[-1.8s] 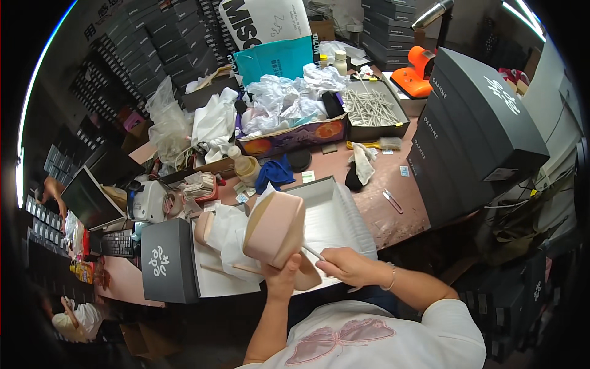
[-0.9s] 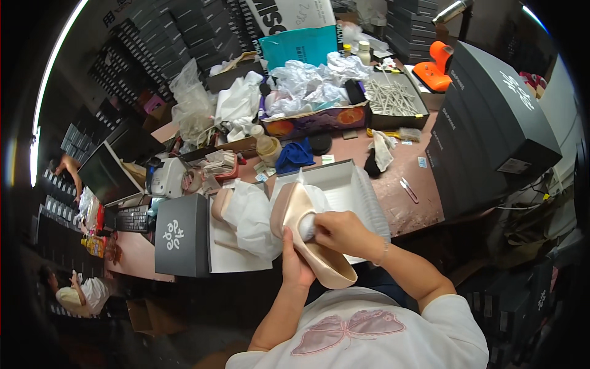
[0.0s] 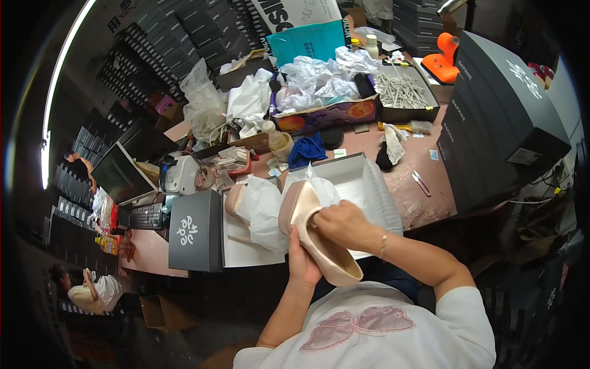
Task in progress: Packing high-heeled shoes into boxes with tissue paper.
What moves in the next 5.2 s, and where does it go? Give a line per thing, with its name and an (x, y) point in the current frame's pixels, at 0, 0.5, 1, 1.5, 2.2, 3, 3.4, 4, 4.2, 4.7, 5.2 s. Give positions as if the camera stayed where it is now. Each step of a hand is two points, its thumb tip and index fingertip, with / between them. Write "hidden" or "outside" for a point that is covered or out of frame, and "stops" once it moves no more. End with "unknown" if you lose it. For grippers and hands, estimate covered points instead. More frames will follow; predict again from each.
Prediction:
champagne satin high-heeled shoe: (315, 234) (298, 231) (314, 238) (311, 251) (325, 285) (330, 276) (306, 269) (312, 260) (314, 261) (323, 262) (315, 243)
white tissue shoe bag: (319, 190) (319, 190) (319, 190) (319, 190) (319, 190) (319, 190) (323, 201) (325, 194) stops
white oval toe insert: hidden hidden hidden (335, 231) (335, 231) (335, 231) (332, 241) (327, 256) (316, 265) (316, 248) (310, 230)
left hand: (289, 228)/(311, 218) (269, 229)/(299, 215) (320, 272)/(280, 224) (304, 251)/(294, 229) (306, 258)/(310, 253) (303, 282)/(319, 265) (272, 258)/(300, 246) (279, 247)/(303, 237) (283, 250)/(307, 239) (302, 256)/(327, 249) (293, 236)/(318, 232)
right hand: (325, 224)/(328, 221) (348, 221)/(350, 196) (339, 221)/(320, 203) (339, 278)/(319, 247) (329, 282)/(327, 269) (355, 288)/(344, 288) (339, 240)/(346, 234) (337, 264)/(330, 256) (330, 270)/(316, 260) (330, 245)/(331, 232) (340, 255)/(340, 255)

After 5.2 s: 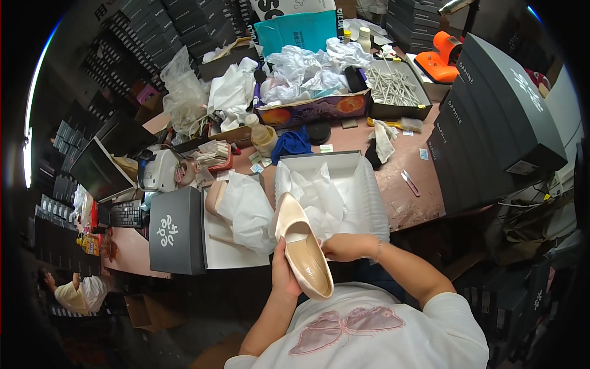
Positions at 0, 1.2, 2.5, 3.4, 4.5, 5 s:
champagne satin high-heeled shoe: (302, 245) (311, 263) (315, 267) (329, 221) (306, 232) (305, 236)
champagne satin high-heeled shoe: (223, 203) (223, 203) (223, 203) (223, 202) (262, 249) (263, 252)
white tissue shoe bag: (313, 196) (305, 193) (288, 194) stops
white oval toe insert: (297, 232) (303, 248) (305, 251) hidden hidden hidden
left hand: (279, 239)/(304, 233) (299, 261)/(319, 253) (315, 268)/(331, 261) (233, 228)/(235, 216) (246, 245)/(258, 232) (248, 247)/(261, 233)
right hand: (327, 257)/(327, 256) (333, 235)/(317, 206) (309, 252)/(301, 213) (345, 225)/(339, 222) (316, 244)/(300, 214) (316, 250)/(299, 224)

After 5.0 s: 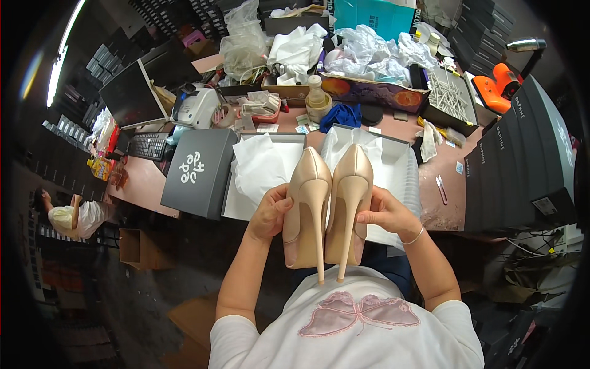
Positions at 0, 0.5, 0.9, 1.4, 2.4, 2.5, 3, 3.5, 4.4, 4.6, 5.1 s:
champagne satin high-heeled shoe: (349, 203) (350, 214) (346, 215) (345, 199) (432, 199) (444, 197) (462, 207) (410, 186) (388, 172) (380, 174) (366, 157)
champagne satin high-heeled shoe: (307, 207) (311, 218) (306, 219) (270, 180) (256, 171) stops
white tissue shoe bag: (355, 146) (355, 146) (355, 146) (355, 146) (356, 169) (356, 168) (418, 158) (381, 161) (381, 166) (376, 169) (370, 163)
left hand: (289, 199)/(304, 189) (293, 193)/(308, 189) (288, 195)/(304, 191) (257, 171)/(260, 162) (352, 198)/(343, 187) (352, 162)/(338, 164) (398, 147)/(407, 144) (322, 204)/(356, 187) (391, 259)/(420, 241) (392, 262)/(417, 245) (343, 192)/(336, 172)
right hand: (358, 219)/(345, 190) (361, 209)/(343, 193) (356, 214)/(340, 196) (352, 219)/(354, 205) (441, 249)/(437, 219) (464, 241)/(444, 216) (479, 247)/(458, 224) (419, 223)/(410, 197) (370, 179)/(364, 162) (364, 178)/(358, 161) (343, 192)/(339, 178)

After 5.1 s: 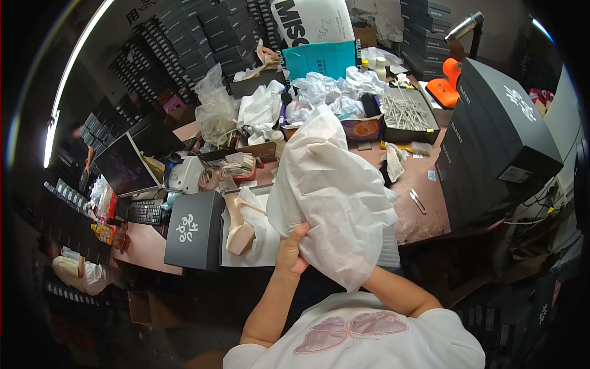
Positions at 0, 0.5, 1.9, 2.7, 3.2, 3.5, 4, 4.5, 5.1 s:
champagne satin high-heeled shoe: (327, 194) (341, 196) (348, 237) (335, 233) (327, 219) (324, 227) hidden hidden hidden
white tissue shoe bag: (330, 198) (336, 209) (346, 245) (332, 238) (329, 228) (324, 226) hidden hidden hidden
white ribbed foam sheet: (387, 244) (387, 244) (387, 244) (347, 221) (291, 222) (293, 226) (347, 218) (341, 227) (333, 226)
left hand: (310, 228)/(306, 213) (303, 235)/(295, 217) (351, 249)/(349, 227) (300, 251)/(304, 249) (316, 259)/(314, 255) (330, 245)/(330, 240) (350, 223)/(346, 214) (348, 231)/(350, 208) (239, 224)/(236, 218)
right hand: (314, 228)/(310, 217) (370, 220)/(383, 191) (354, 268)/(352, 240) (349, 253)/(348, 230) (339, 246)/(342, 232) (336, 252)/(339, 236) (352, 258)/(350, 241) (351, 260)/(354, 242) (342, 247)/(342, 225)

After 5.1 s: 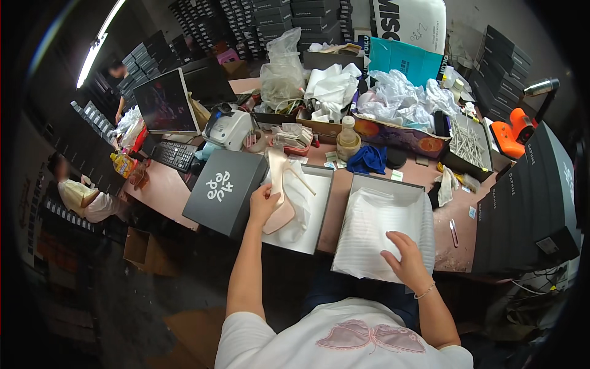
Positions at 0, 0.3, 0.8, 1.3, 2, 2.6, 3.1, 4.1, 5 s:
champagne satin high-heeled shoe: (279, 192) (337, 252) (403, 233) (459, 225) (436, 252) (476, 245) (420, 257) (414, 217) (362, 200)
white tissue shoe bag: (295, 205) (295, 205) (288, 204) (372, 168) (398, 207) (449, 165) (400, 223) (402, 208) (357, 199)
white ribbed foam sheet: (383, 232) (405, 250) stops
left hand: (279, 196)/(278, 190) (328, 271)/(338, 266) (281, 184)/(277, 172) (406, 227)/(400, 225) (422, 153)/(407, 149) (445, 158)/(440, 156) (354, 222)/(373, 188) (415, 316)/(436, 304) (345, 224)/(343, 207)
right hand: (384, 256)/(391, 234) (386, 278)/(383, 222) (411, 281)/(402, 257) (456, 282)/(444, 245) (434, 293)/(426, 273) (487, 295)/(462, 272) (441, 253)/(410, 247) (424, 236)/(408, 218) (362, 278)/(376, 252)

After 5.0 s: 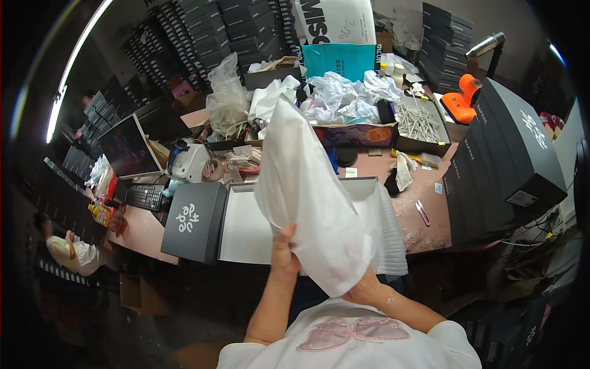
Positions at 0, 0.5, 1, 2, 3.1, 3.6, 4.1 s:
champagne satin high-heeled shoe: (309, 203) (309, 247) (366, 207) (345, 215) hidden hidden hidden
white tissue shoe bag: (311, 203) (309, 253) (352, 217) (346, 224) hidden hidden hidden
dark gray shoebox lid with white interior: (251, 224) (251, 224) (251, 224) (251, 224) (254, 223) (278, 205) (360, 224)
white ribbed foam sheet: (380, 232) (380, 232) (380, 232) (380, 232) (340, 230) (345, 229) hidden
left hand: (299, 229)/(297, 213) (286, 265)/(287, 230) (355, 190)/(358, 178) (344, 217)/(348, 215) (288, 247)/(282, 241) (256, 249)/(260, 230) (307, 248)/(302, 231)
right hand: (332, 276)/(337, 249) (332, 297)/(333, 255) (352, 248)/(381, 205) (352, 224)/(355, 210) (319, 248)/(316, 211) (380, 217)/(382, 201) (392, 226)/(392, 224)

